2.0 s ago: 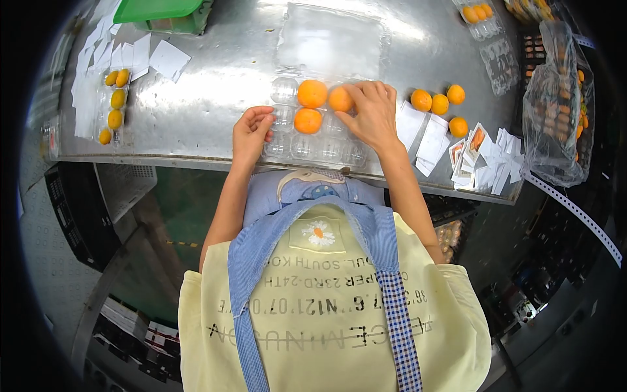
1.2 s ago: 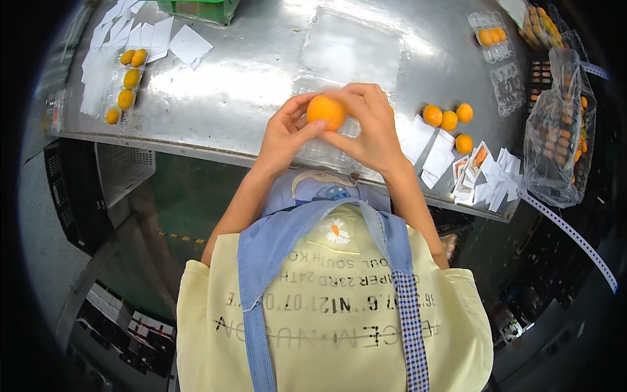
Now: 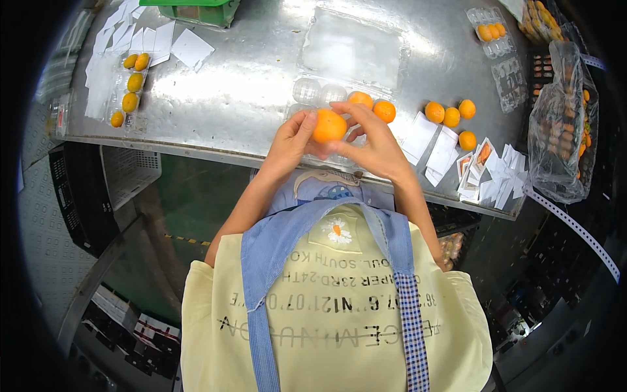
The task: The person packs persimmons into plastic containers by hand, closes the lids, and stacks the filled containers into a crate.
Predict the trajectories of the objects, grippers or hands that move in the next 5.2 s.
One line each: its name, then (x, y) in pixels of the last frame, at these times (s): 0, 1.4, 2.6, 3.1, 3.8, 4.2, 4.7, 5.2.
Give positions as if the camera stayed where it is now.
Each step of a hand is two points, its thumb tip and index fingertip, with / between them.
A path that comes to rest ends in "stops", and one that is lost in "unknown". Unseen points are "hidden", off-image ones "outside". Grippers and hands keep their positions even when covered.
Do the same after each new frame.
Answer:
large orange persimmon: (329, 126) (338, 126) (338, 94) stops
orange persimmon: (324, 121) (324, 121) (324, 121) (325, 123) (330, 133) (392, 120) (613, 172) hidden
left hand: (310, 110)/(326, 118) (329, 129)/(329, 111) (289, 128)/(284, 114) (288, 128)/(282, 113) (323, 143)/(326, 113) (314, 131)/(309, 109) (293, 125)/(289, 116) (301, 121)/(300, 113)
right hand: (333, 139)/(334, 109) (343, 141)/(340, 114) (336, 120)/(341, 98) (326, 137)/(333, 112) (330, 152)/(338, 116) (387, 136)/(395, 111) (611, 167)/(614, 173) (448, 123)/(459, 101)

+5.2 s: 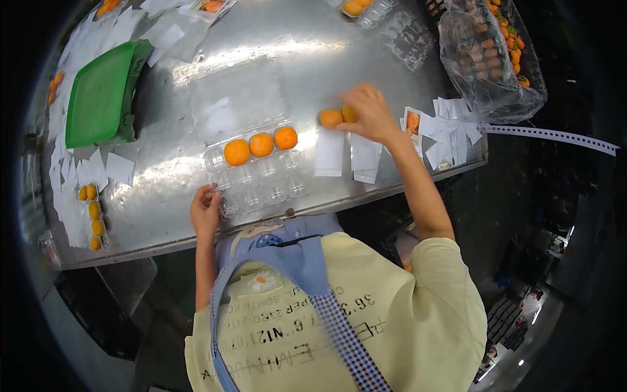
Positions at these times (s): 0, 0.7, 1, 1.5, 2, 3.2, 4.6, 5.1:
orange persimmon: (330, 119) (311, 137) (277, 152) (241, 178) stops
yellow-orange persimmon: (365, 94) (365, 94) (365, 94) (365, 94) (364, 92) (344, 113) hidden hidden
yellow-orange persimmon: (350, 113) (350, 113) (350, 113) (350, 113) (350, 113) hidden (305, 151) (271, 169)
right hand: (341, 125)/(340, 97) (304, 155)/(312, 124) (272, 170)/(278, 141) (244, 192)/(235, 171) (348, 93)/(363, 81) (354, 104)/(333, 114) (301, 166)/(307, 138) (270, 184)/(273, 158)

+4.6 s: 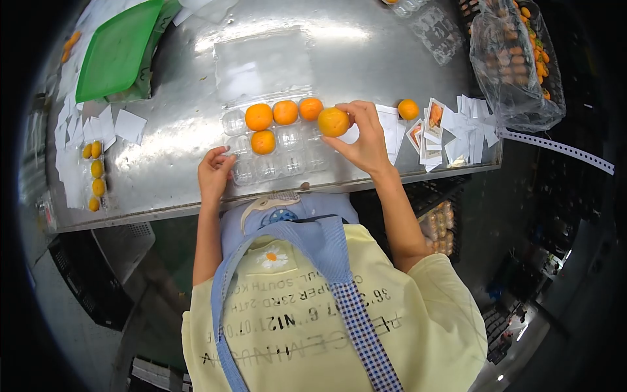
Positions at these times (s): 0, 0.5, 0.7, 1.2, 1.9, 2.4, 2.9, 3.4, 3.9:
yellow-orange persimmon: (333, 122) (295, 137) (288, 138) stops
yellow-orange persimmon: (409, 110) (409, 110) (409, 110) (409, 110) (379, 109) (347, 106) (315, 133) (292, 167) (294, 162)
right hand: (329, 136)/(340, 107) (293, 151)/(300, 124) (287, 152)/(293, 127) (312, 138)/(326, 111) (389, 104)/(378, 92) (347, 120)/(345, 93) (310, 154)/(318, 119) (295, 181)/(294, 156) (296, 179)/(298, 154)

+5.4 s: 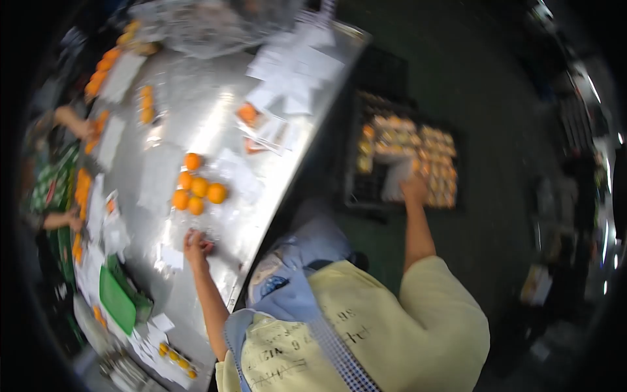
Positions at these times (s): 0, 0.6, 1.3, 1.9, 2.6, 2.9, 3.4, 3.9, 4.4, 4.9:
full clear plastic clamshell of persimmons: (402, 178) (421, 177) (200, 252) (181, 303) (185, 289) (175, 300) (177, 304) (180, 297) (175, 308) (163, 327)
left hand: (196, 232)/(192, 230) (190, 250)/(194, 246) (208, 290)/(191, 271) (188, 327)/(184, 318) (192, 326)/(186, 319) (197, 324)/(188, 318) (196, 319)/(188, 315) (198, 313)/(192, 311) (201, 312)/(194, 309) (183, 321)/(175, 320)
right hand: (401, 183)/(417, 174) (423, 179)/(438, 166) (224, 257)/(225, 232) (186, 307)/(173, 290) (196, 330)/(184, 324) (190, 327)/(181, 327) (189, 324)/(182, 325) (193, 320)/(186, 320) (159, 320)/(154, 325) (157, 319)/(152, 323)

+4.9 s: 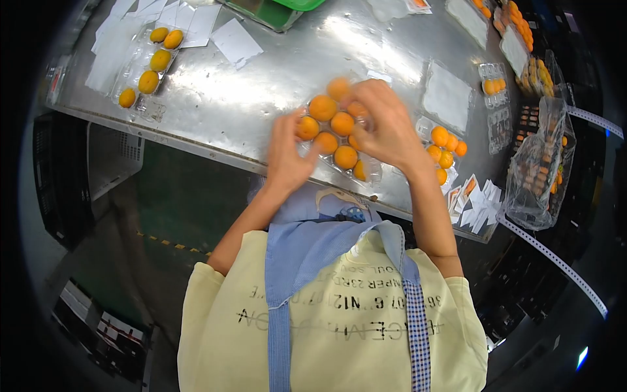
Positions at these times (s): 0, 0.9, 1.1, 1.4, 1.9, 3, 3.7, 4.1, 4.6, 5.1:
deep orange persimmon: (339, 89) (339, 89) (339, 89) (339, 89) (339, 89) (339, 89) (339, 89) (339, 89) (343, 105) (363, 118)
left hand: (321, 140)/(311, 118) (375, 160)/(374, 154) (376, 157)/(375, 156) (378, 152)/(376, 150) (426, 45)/(406, 65) (302, 125)/(303, 119) (307, 133)/(300, 117) (349, 116)/(348, 95) (347, 117)/(351, 95) (370, 136)/(371, 106)
right hand: (361, 118)/(353, 104) (375, 187)/(372, 187) (374, 184)/(371, 185) (373, 181)/(371, 182) (373, 180)/(370, 179) (367, 157)/(368, 150) (377, 160)/(377, 153) (397, 157)/(398, 152) (379, 168)/(381, 163) (383, 164)/(384, 158)

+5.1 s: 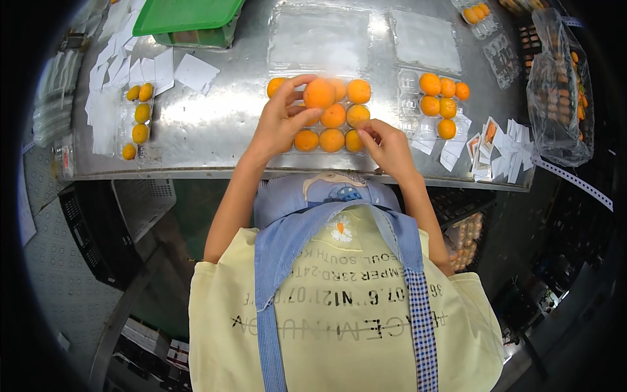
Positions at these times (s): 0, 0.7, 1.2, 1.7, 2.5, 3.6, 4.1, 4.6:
deep orange persimmon: (319, 94) (343, 119) (352, 125) (352, 125) hidden hidden hidden hidden
orange persimmon: (278, 88) (278, 88) (278, 88) (278, 88) (278, 88) (280, 88) (310, 108) (325, 137)
orange persimmon: (359, 91) (359, 91) (359, 91) (359, 91) (359, 91) (360, 90) (366, 89) (343, 108)
left hand: (322, 111)/(315, 80) (340, 131)/(341, 104) (344, 125)/(346, 112) (346, 132)/(344, 110) (313, 117)/(315, 111) (289, 92)/(274, 75) (307, 87)/(326, 85) (322, 87)/(354, 103)
right hand: (363, 133)/(363, 127) (357, 121)/(352, 112) (345, 145)/(359, 106) (346, 144)/(358, 107) (533, 76)/(527, 65) (360, 99)/(364, 79) (369, 105)/(374, 73) (355, 127)/(356, 89)

